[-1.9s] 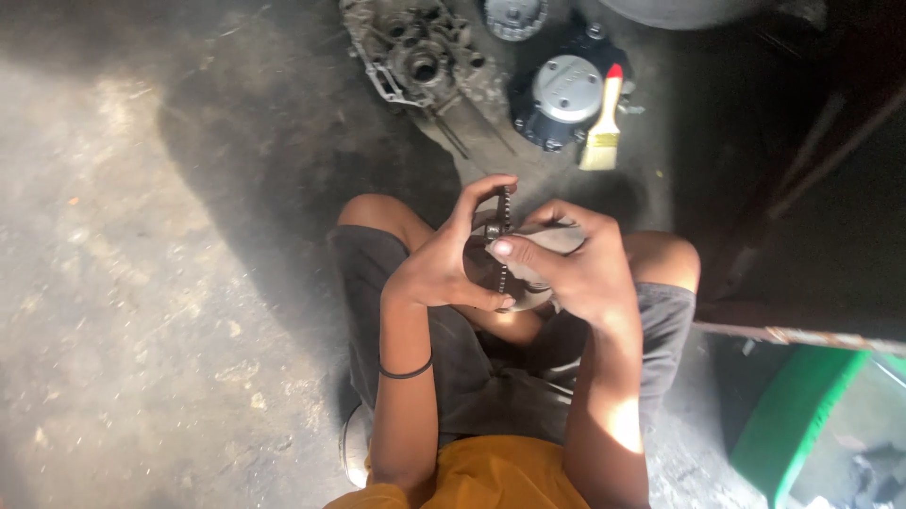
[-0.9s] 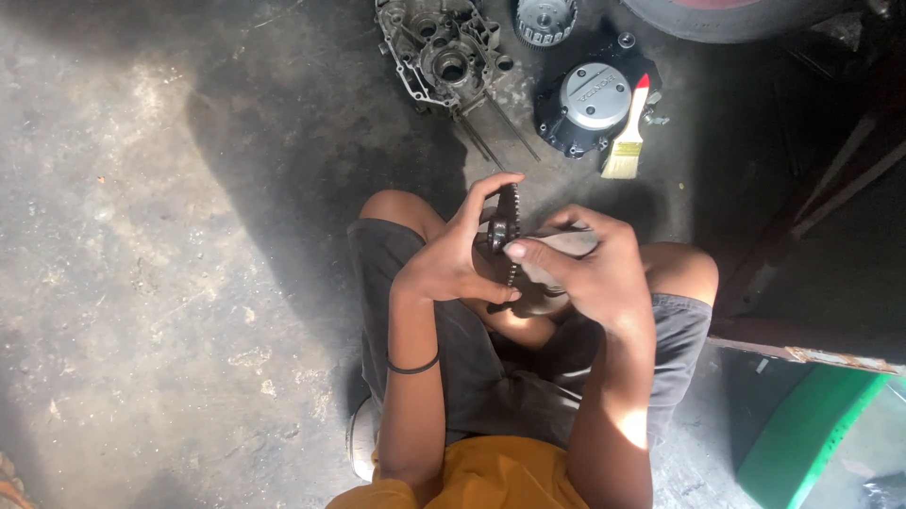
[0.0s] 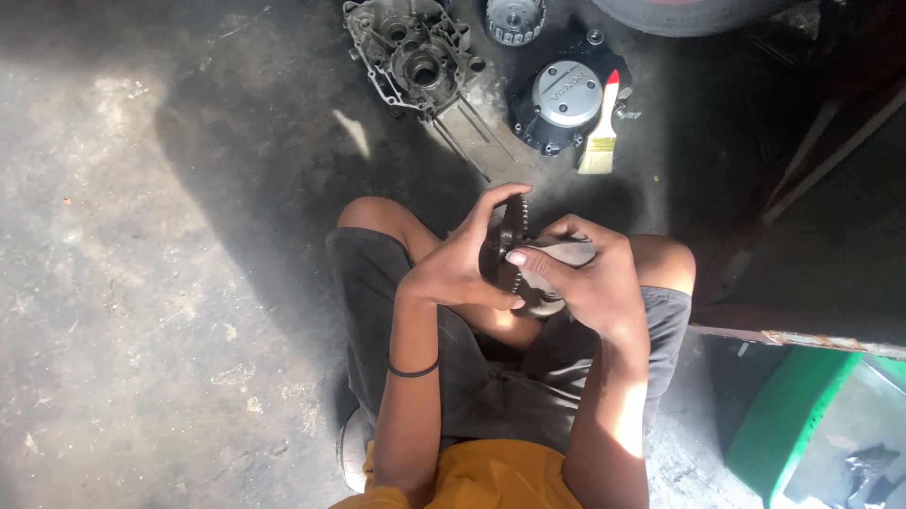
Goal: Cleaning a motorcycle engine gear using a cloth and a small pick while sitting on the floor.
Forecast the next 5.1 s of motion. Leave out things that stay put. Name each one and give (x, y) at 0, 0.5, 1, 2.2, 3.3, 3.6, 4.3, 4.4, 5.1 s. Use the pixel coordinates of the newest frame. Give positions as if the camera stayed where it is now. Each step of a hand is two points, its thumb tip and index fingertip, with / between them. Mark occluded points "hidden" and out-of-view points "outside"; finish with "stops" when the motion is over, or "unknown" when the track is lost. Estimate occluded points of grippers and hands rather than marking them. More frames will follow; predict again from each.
toothed metal gear: (515, 245) (517, 245) (519, 242) (546, 249) (533, 246) (533, 245) (537, 253) stops
dirty grey-beige cloth: (555, 266) (552, 269) (562, 272) (574, 275) (574, 276) (580, 276) (573, 277) stops
left hand: (519, 303)/(526, 186) (516, 301)/(531, 186) (521, 296)/(537, 182) (541, 302)/(564, 190) (533, 301)/(555, 187) (533, 299)/(555, 185) (536, 309)/(562, 197) stops
right hand: (512, 261)/(535, 255) (507, 264)/(532, 258) (517, 270)/(543, 259) (542, 259)/(559, 283) (538, 260)/(559, 289) (553, 251)/(572, 287) (545, 256)/(568, 291) (545, 256)/(569, 294) (550, 250)/(576, 294)

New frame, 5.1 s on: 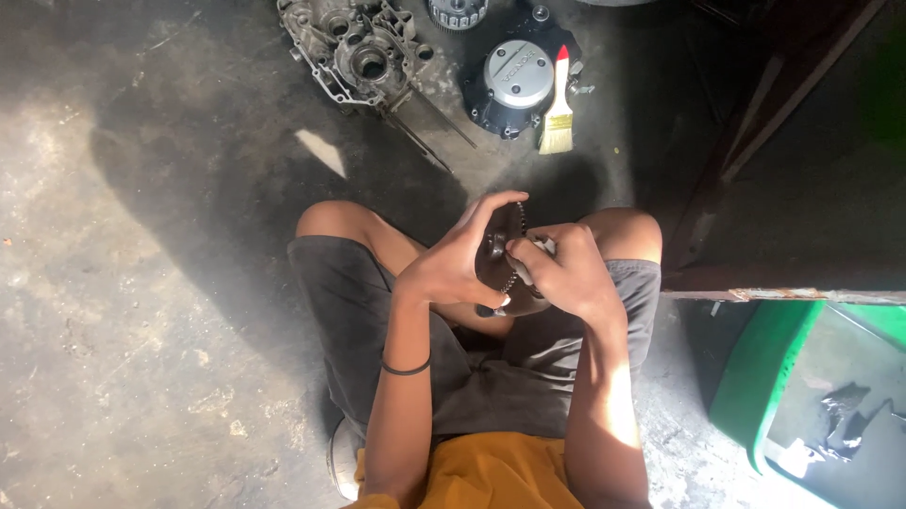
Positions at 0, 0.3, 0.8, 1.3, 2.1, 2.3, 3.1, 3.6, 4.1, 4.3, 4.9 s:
dirty grey-beige cloth: (532, 266) (534, 263) (526, 262) (553, 263) (546, 259) (558, 253) (548, 259) (554, 258) (555, 262) (564, 256) (544, 258)
left hand: (506, 297)/(526, 189) (510, 300)/(525, 182) (523, 303)/(524, 192) (514, 289)/(509, 161) (523, 288)/(519, 162) (521, 290)/(514, 164) (533, 302)/(528, 177) (536, 305)/(534, 184) (535, 300)/(538, 188) (530, 305)/(534, 187) (527, 304)/(534, 177)
right hand: (513, 241)/(542, 283) (525, 239)/(544, 282) (508, 243)/(537, 282) (526, 250)/(545, 268) (518, 240)/(535, 262) (531, 231)/(548, 255) (513, 246)/(539, 265) (520, 241)/(540, 265) (521, 246)/(541, 267) (535, 231)/(561, 260) (509, 245)/(543, 276)

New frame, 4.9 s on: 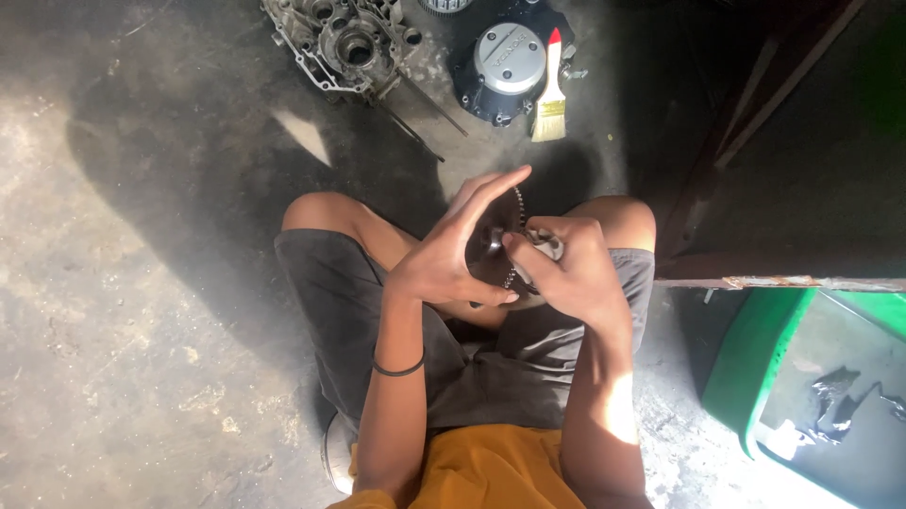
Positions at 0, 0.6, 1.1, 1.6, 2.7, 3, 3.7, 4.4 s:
toothed metal gear: (501, 239) (504, 244) (509, 231) (490, 224) (492, 229) (497, 230) (494, 229) (504, 234)
dirty grey-beige cloth: (538, 253) (536, 253) (529, 252) (533, 261) (555, 241) (541, 244) (546, 253) (553, 252)
left hand: (521, 300)/(527, 170) (517, 295)/(529, 181) (520, 283)/(521, 188) (511, 275)/(498, 166) (512, 279)/(502, 167) (519, 283)/(510, 164) (514, 282)/(505, 163) (520, 286)/(519, 172)
right hand: (502, 240)/(537, 272) (518, 242)/(544, 275) (512, 240)/(533, 264) (505, 249)/(527, 270) (527, 221)/(535, 245) (514, 224)/(521, 245) (520, 230)/(534, 251) (524, 226)/(544, 256)

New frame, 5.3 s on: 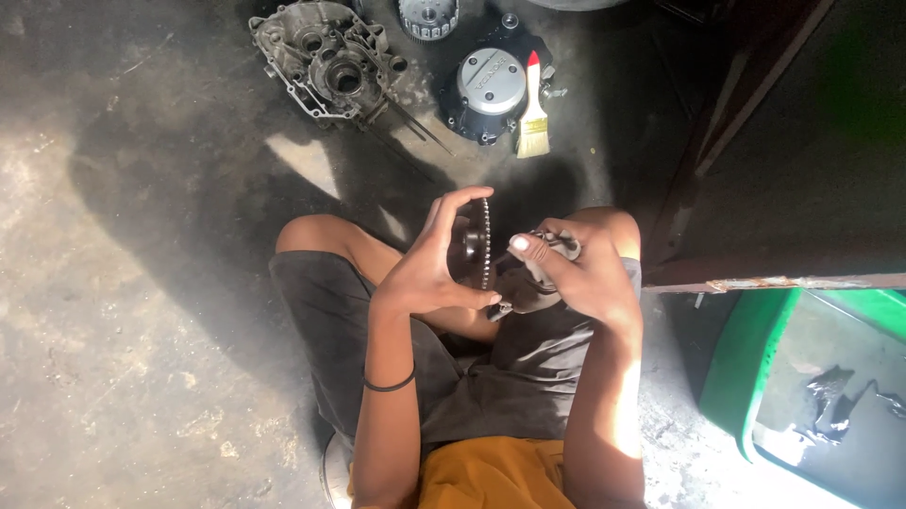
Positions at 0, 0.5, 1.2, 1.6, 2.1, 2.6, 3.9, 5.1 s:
toothed metal gear: (476, 243) (483, 248) (483, 266) (480, 268) (471, 232) (473, 246) (477, 239) (489, 234)
dirty grey-beige cloth: (539, 266) (537, 267) (527, 261) (532, 261) (502, 248) (506, 269) (512, 261) (528, 257)
left hand: (497, 299)/(490, 185) (506, 307)/(498, 188) (501, 330)/(510, 205) (490, 336)/(512, 208) (445, 281)/(481, 164) (447, 297)/(477, 166) (444, 304)/(473, 165) (464, 307)/(477, 161)
right hand: (517, 242)/(534, 270) (515, 243)/(532, 267) (495, 249)/(509, 253) (504, 239)/(522, 244) (468, 251)/(473, 229) (469, 273)/(454, 255) (487, 245)/(482, 231) (503, 240)/(497, 230)

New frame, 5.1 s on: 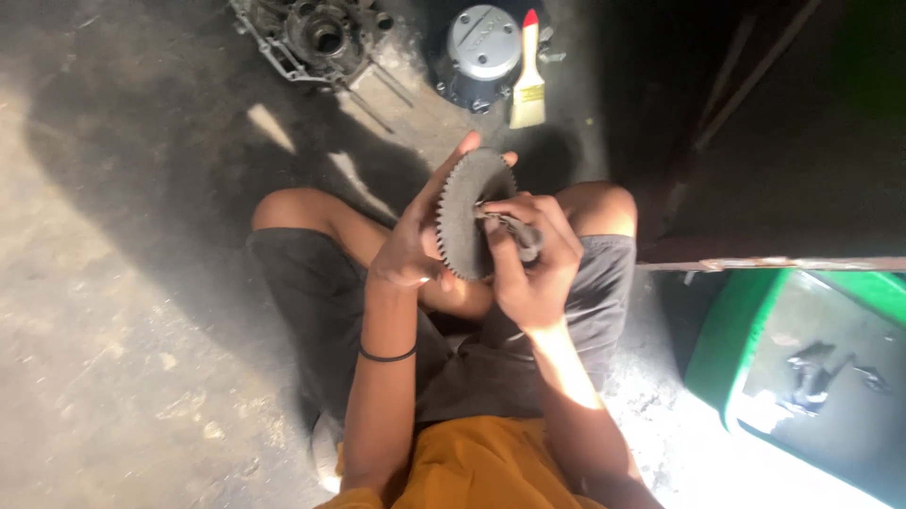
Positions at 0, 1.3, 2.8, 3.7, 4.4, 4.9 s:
toothed metal gear: (476, 213) (453, 215) (463, 225) (466, 213) stops
dirty grey-beige cloth: (518, 238) (504, 246) (492, 254) (490, 246) stops
left hand: (451, 293)/(462, 132) (373, 245)/(452, 126) (382, 235)/(491, 155) (392, 210)/(486, 182) (405, 200)/(492, 195) (412, 191)/(485, 185)
right hand: (491, 220)/(485, 209) (496, 223)/(493, 212) (466, 233)/(466, 231) (463, 226)/(466, 219) (468, 224)/(468, 219) (470, 219)/(469, 220)

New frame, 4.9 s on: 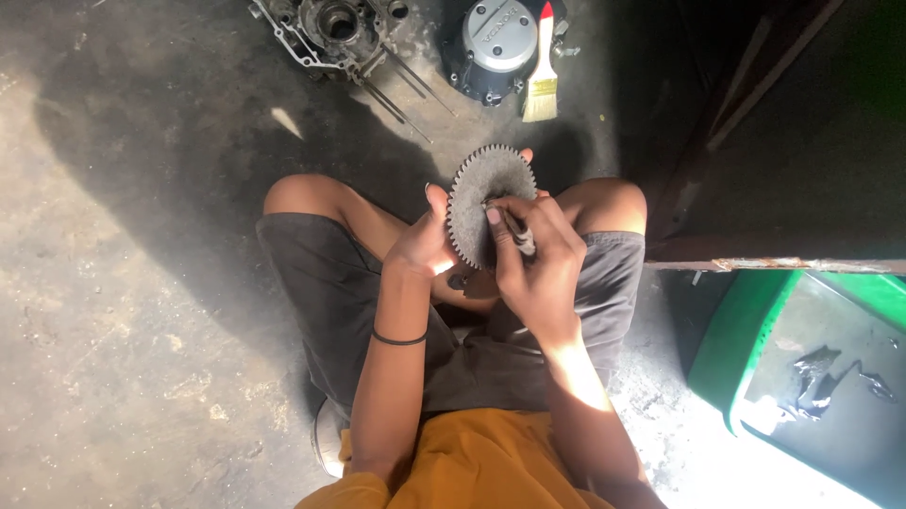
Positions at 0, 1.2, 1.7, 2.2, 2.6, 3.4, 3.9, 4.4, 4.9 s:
toothed metal gear: (491, 206) (464, 200) (478, 213) stops
dirty grey-beige cloth: (518, 236) (538, 238) (527, 247) (510, 257) (519, 252) (509, 259) (510, 263) (507, 254) (508, 250)
left hand: (432, 179)/(504, 177) (378, 178)/(491, 152) (411, 171)/(507, 161) (419, 165)/(508, 171) (416, 159)/(512, 166) (405, 160)/(509, 172) (417, 169)/(511, 178) (410, 173)/(512, 175) (413, 175)/(510, 171)
right hand: (493, 208)/(492, 208) (517, 206)/(521, 197) (498, 217)/(502, 211) (475, 230)/(474, 222) (490, 221)/(486, 213) (472, 231)/(468, 226) (468, 237)/(469, 232) (476, 232)/(473, 230) (476, 229)/(479, 222)

